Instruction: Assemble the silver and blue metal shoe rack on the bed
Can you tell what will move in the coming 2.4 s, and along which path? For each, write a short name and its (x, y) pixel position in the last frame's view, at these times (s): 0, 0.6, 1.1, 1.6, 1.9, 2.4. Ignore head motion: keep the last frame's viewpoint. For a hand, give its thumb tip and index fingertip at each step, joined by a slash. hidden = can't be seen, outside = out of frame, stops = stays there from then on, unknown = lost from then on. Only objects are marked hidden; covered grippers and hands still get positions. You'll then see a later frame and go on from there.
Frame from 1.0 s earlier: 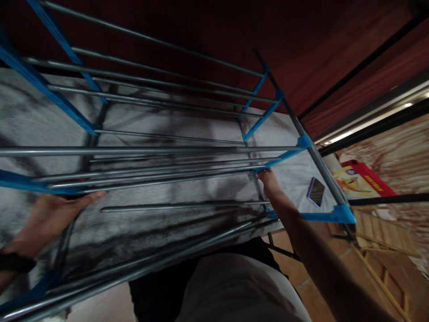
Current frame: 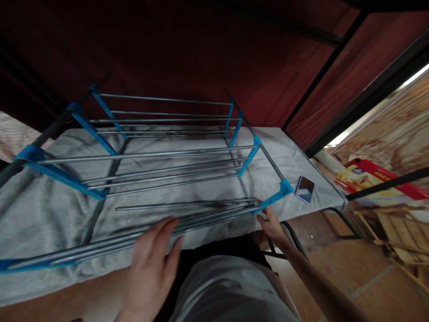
silver and blue metal shoe rack: (171, 168) (174, 167) (176, 167) (178, 167) stops
right hand: (258, 215)/(258, 207) (257, 209)/(254, 205) (262, 207)/(258, 200) (260, 207)/(260, 195) stops

